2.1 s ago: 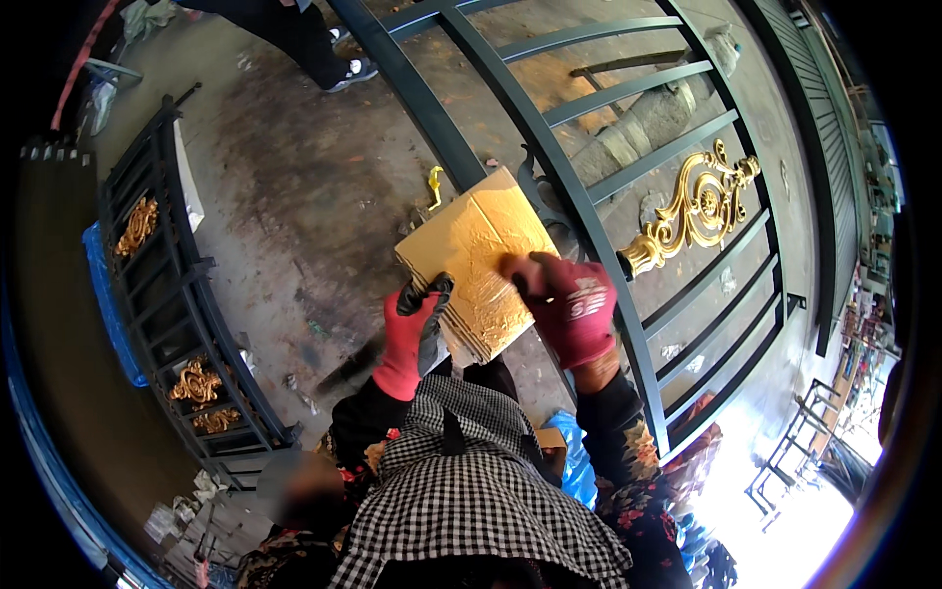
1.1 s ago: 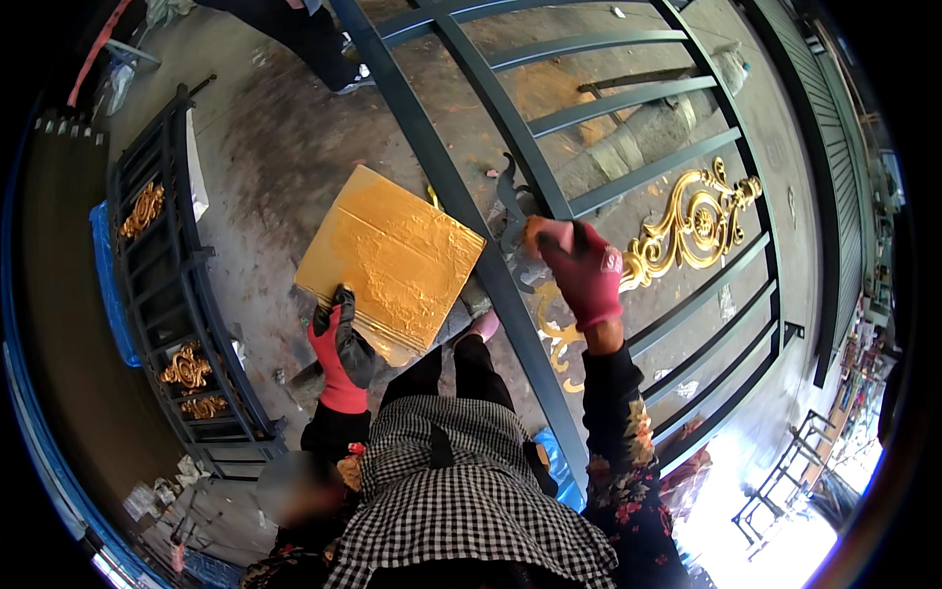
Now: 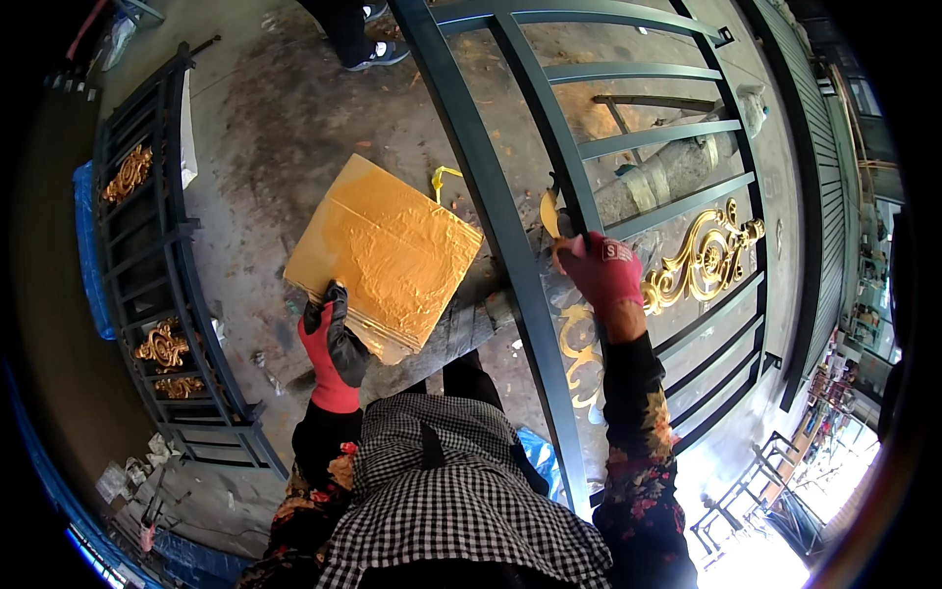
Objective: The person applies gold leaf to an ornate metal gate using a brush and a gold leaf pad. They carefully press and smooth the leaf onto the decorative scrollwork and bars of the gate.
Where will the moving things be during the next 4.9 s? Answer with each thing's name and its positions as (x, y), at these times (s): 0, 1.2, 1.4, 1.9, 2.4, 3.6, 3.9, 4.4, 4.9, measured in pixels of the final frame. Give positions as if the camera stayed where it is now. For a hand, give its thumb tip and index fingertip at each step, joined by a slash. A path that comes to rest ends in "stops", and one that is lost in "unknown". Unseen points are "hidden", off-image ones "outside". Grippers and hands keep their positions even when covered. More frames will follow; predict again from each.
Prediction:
gold-coated cardboard pad: (383, 256) (401, 252) (392, 253) (396, 254) (393, 255) (401, 251) (403, 251) (412, 254) (412, 257)
small gold-stained applicator: (559, 253) (554, 245) (567, 272) (575, 259) (582, 291) (554, 296) stops
right hand: (561, 242)/(580, 248) (565, 251)/(578, 252) (573, 272)/(588, 279) (581, 263)/(593, 271) (584, 286)/(601, 296) (568, 309)/(578, 304) (564, 308)/(568, 303) (556, 306)/(559, 299) (562, 301)/(566, 293)

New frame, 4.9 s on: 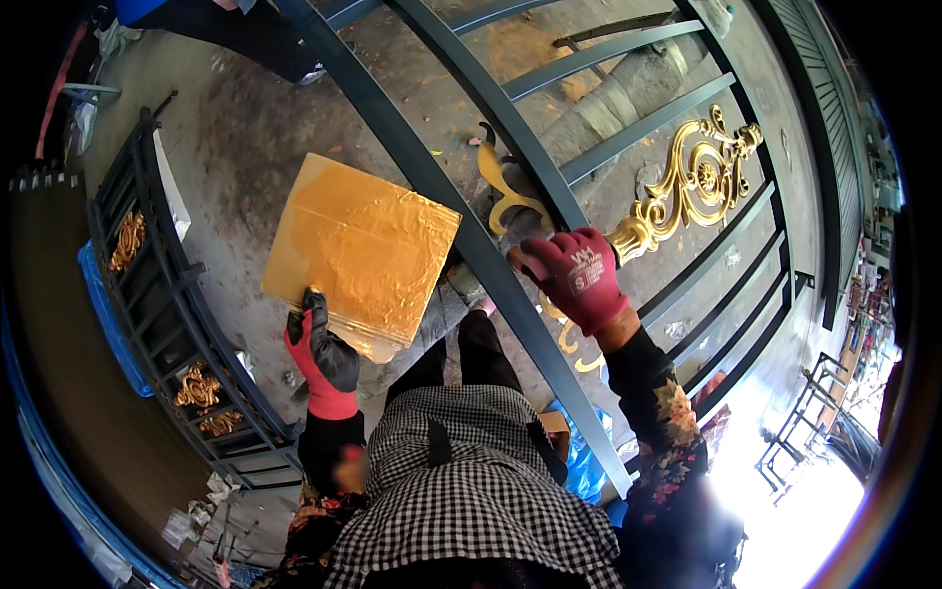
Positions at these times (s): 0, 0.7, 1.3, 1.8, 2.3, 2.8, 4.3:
gold-coated cardboard pad: (361, 253) (358, 256) (359, 254) (362, 257) (363, 253) (371, 256) (339, 259)
small gold-stained applicator: (517, 258) (529, 268) (516, 259) (520, 263) (525, 266) (564, 287) (493, 136)
right hand: (531, 260)/(533, 251) (538, 276)/(542, 270) (530, 252)/(538, 244) (536, 269)/(534, 262) (544, 278)/(543, 273) (570, 302)/(576, 289) (491, 125)/(515, 136)

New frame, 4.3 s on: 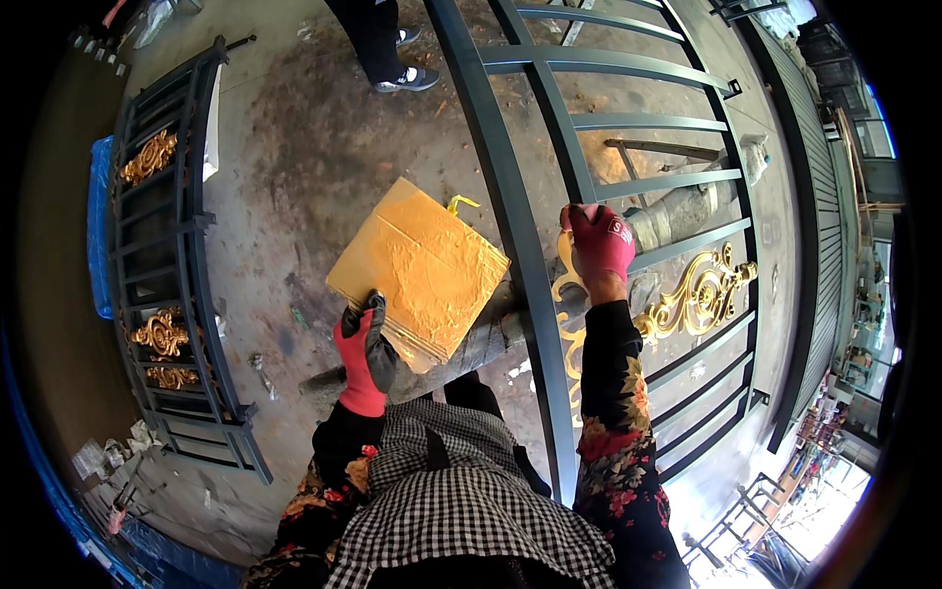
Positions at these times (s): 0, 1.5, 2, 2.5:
gold-coated cardboard pad: (419, 272) (407, 258) stops
small gold-stained applicator: (568, 219) (572, 185) (563, 201) (562, 189)
left hand: (381, 308)/(379, 293) (369, 293)/(368, 278) (365, 294)/(367, 279) (361, 288)/(366, 276)
right hand: (572, 211)/(582, 224) (582, 204)/(586, 184) (576, 213)/(577, 202) (576, 211)/(576, 190)

